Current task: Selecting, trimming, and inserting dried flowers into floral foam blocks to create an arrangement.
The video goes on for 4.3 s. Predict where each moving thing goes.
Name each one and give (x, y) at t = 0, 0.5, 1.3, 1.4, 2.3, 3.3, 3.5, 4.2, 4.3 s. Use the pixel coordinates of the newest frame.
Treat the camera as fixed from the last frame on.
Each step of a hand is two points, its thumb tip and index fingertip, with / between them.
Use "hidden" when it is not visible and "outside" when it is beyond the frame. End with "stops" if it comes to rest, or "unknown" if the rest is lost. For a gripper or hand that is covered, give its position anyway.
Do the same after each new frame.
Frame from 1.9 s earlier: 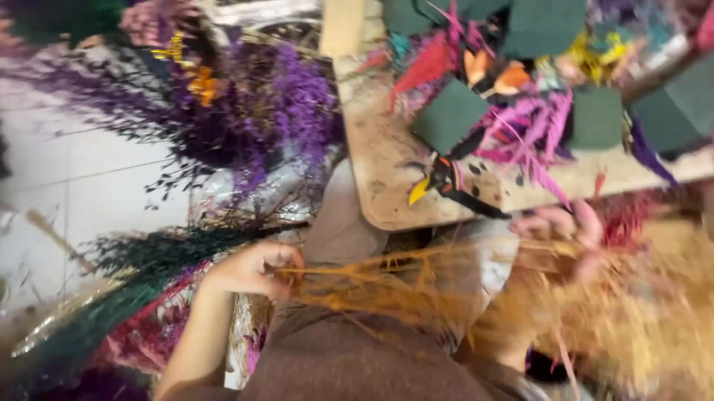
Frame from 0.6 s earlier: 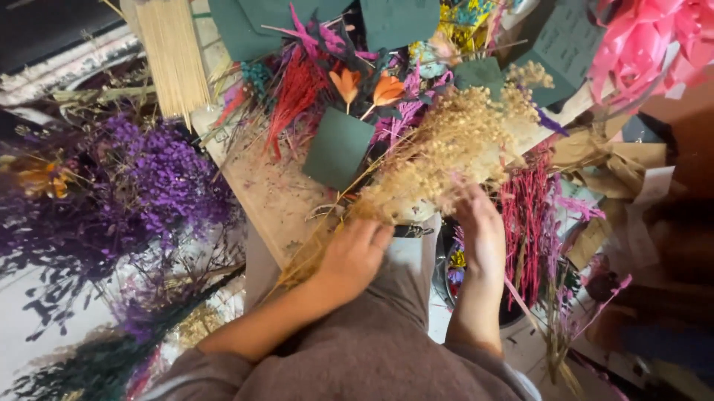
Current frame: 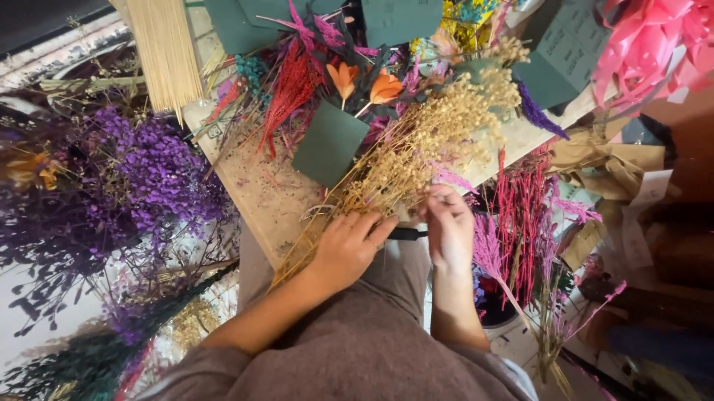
bunch of beige dried flowers: (402, 167) (398, 166) (400, 167) (401, 167) (380, 129) (328, 116) (317, 118) (350, 124) (348, 125)
black pruning shears with yellow blade: (396, 232) (396, 232) (396, 232) (396, 232) (396, 232) (383, 229) (433, 200) (507, 243) (504, 245)
left hand: (388, 225)/(392, 216) (388, 227)/(385, 220) (394, 228)/(392, 226) (394, 229)/(393, 227) (346, 200)/(351, 192) (273, 192)/(292, 201) (248, 186)/(271, 199) (334, 190)/(336, 181) (336, 193)/(331, 176)
right hand: (434, 199)/(430, 190) (535, 212)/(548, 192) (398, 229)/(402, 224) (398, 228)/(402, 222) (509, 119)/(511, 103) (406, 247)/(417, 236) (442, 229)/(447, 226) (516, 261)/(518, 203) (506, 275)/(503, 229)

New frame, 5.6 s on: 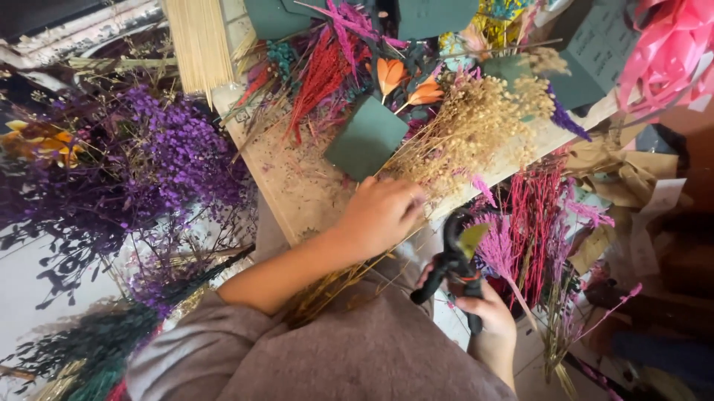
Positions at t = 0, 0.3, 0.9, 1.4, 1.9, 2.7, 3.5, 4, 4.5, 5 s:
bunch of beige dried flowers: (441, 162) (435, 161) (438, 149) (439, 148) (432, 164) (444, 144) (444, 130) (431, 114) (416, 141) (423, 145)
black pruning shears with yellow blade: (457, 265) (460, 263) (440, 248) (453, 244) (487, 260) (419, 219) (410, 214) (438, 214) (482, 141) (509, 183)
left hand: (411, 202)/(415, 189) (418, 213)/(415, 195) (428, 212)/(420, 205) (419, 204)/(432, 179) (385, 187)/(383, 172) (411, 169)/(415, 147) (412, 146)/(401, 135) (384, 146)/(382, 144) (352, 174)/(364, 172) (364, 124)/(387, 109)
right hand: (461, 303)/(438, 261) (460, 295)/(433, 260) (435, 277)/(424, 254) (447, 270)/(436, 238) (505, 281)/(484, 245) (432, 221)/(390, 218) (423, 221)/(383, 223) (445, 215)/(406, 212) (489, 139)/(448, 151) (495, 200)/(466, 164)

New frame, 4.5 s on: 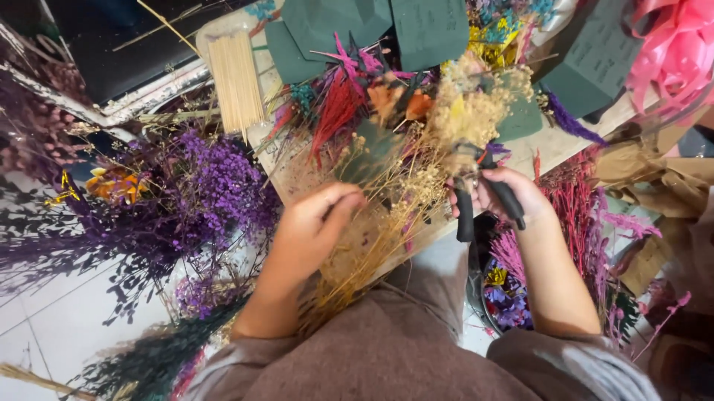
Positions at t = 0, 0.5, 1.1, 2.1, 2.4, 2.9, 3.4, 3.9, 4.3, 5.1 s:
black pruning shears with yellow blade: (474, 167) (491, 195) (407, 239) (388, 243) (455, 247) (444, 245) (390, 233) (414, 232) (456, 253) (466, 268)
beige dried flower sprig: hidden (427, 39) (459, 68) (312, 51) (279, 47) (277, 111) stops
beige dried flower sprig: hidden hidden hidden hidden hidden hidden hidden (365, 72) (283, 98) hidden
left hand: (355, 200)/(365, 199) (361, 158)/(379, 145) (389, 145)/(395, 141) (403, 52)/(423, 33) (276, 102)/(277, 96) (371, 158)/(366, 140) (387, 168)/(386, 166) (356, 141)/(358, 140) (308, 138)/(296, 145) (423, 168)/(415, 152)
right hand: (488, 167)/(452, 181) (494, 220)/(465, 190) (445, 260)/(382, 262) (417, 255)/(374, 267) (471, 261)/(436, 242) (477, 258)/(428, 253) (413, 229)/(372, 259) (433, 244)/(401, 236) (477, 269)/(431, 256) (492, 292)/(439, 274)

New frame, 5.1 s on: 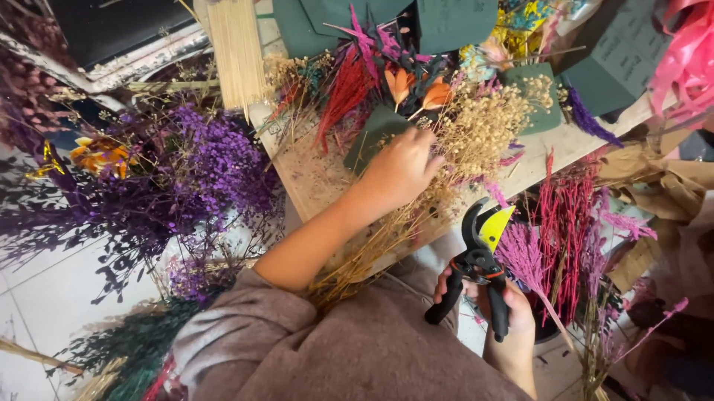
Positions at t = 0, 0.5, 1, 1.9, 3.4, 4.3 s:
black pruning shears with yellow blade: (480, 264) (492, 259) (497, 258) (470, 237) (456, 245) (501, 263)
beige dried flower sprig: hidden hidden hidden (472, 115) (424, 71) (325, 83)
left hand: (440, 154)/(433, 137) (446, 163)/(446, 163) (232, 62)/(236, 61) (433, 162)/(434, 157) (409, 146)/(416, 139) (441, 191)/(433, 182)
right hand: (506, 291)/(450, 267) (514, 289)/(459, 265) (521, 283)/(470, 258) (499, 253)/(446, 234) (491, 251)/(442, 249) (536, 288)/(470, 268)

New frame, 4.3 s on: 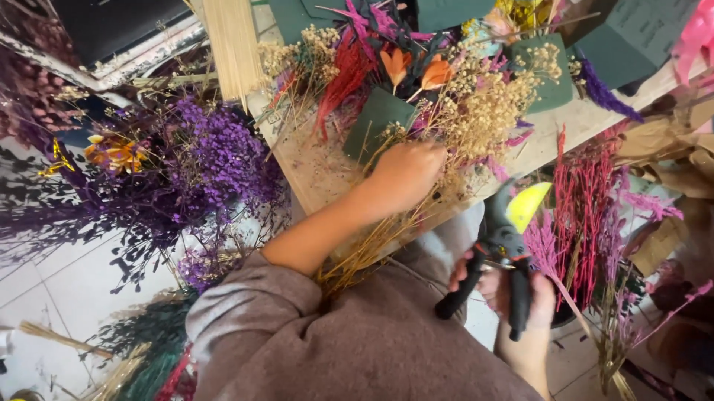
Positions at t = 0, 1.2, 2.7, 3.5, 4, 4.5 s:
black pruning shears with yellow blade: (502, 245) (528, 247) (433, 256) (423, 253) (461, 258) (526, 250)
left hand: (441, 172)/(432, 163) (441, 248)/(441, 235) (416, 189)/(421, 183) (413, 208)/(419, 206) (298, 90)/(300, 88) (448, 212)/(454, 192)
right hand: (538, 270)/(471, 251) (564, 270)/(511, 249) (478, 260)/(422, 274) (457, 254)/(408, 275) (517, 269)/(436, 264) (578, 276)/(504, 253)

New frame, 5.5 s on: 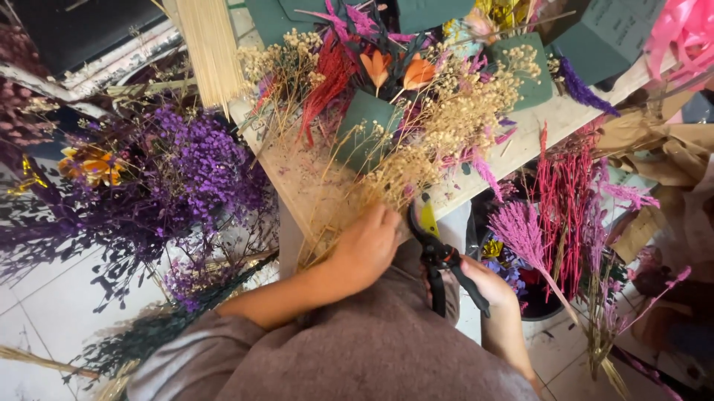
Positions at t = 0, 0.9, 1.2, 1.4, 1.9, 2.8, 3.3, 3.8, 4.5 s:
bunch of beige dried flowers: (424, 150) (447, 130) (476, 151) (459, 115) (461, 116) (450, 128) (444, 127) (454, 172) (454, 172)
black pruning shears with yellow blade: (438, 253) (469, 283) (456, 287) (462, 273) (474, 275) (428, 255) (424, 259) (434, 260) (501, 254)
beige dried flower sprig: hidden hidden (390, 155) (388, 142) (365, 153) (332, 169) (331, 172) (276, 94) (291, 87)
left hand: (406, 240)/(397, 231) (406, 227)/(418, 204) (405, 241)/(426, 199) (398, 232)/(409, 190) (391, 229)/(408, 192) (380, 194)/(396, 197) (381, 198)/(398, 205) (308, 128)/(304, 82) (406, 179)/(400, 145)
right hand: (450, 257)/(430, 261) (491, 298)/(446, 275) (489, 300)/(443, 287) (491, 290)/(442, 284) (524, 303)/(462, 285) (461, 252)/(424, 283) (458, 265)/(428, 292) (484, 267)/(445, 281) (556, 274)/(477, 265)

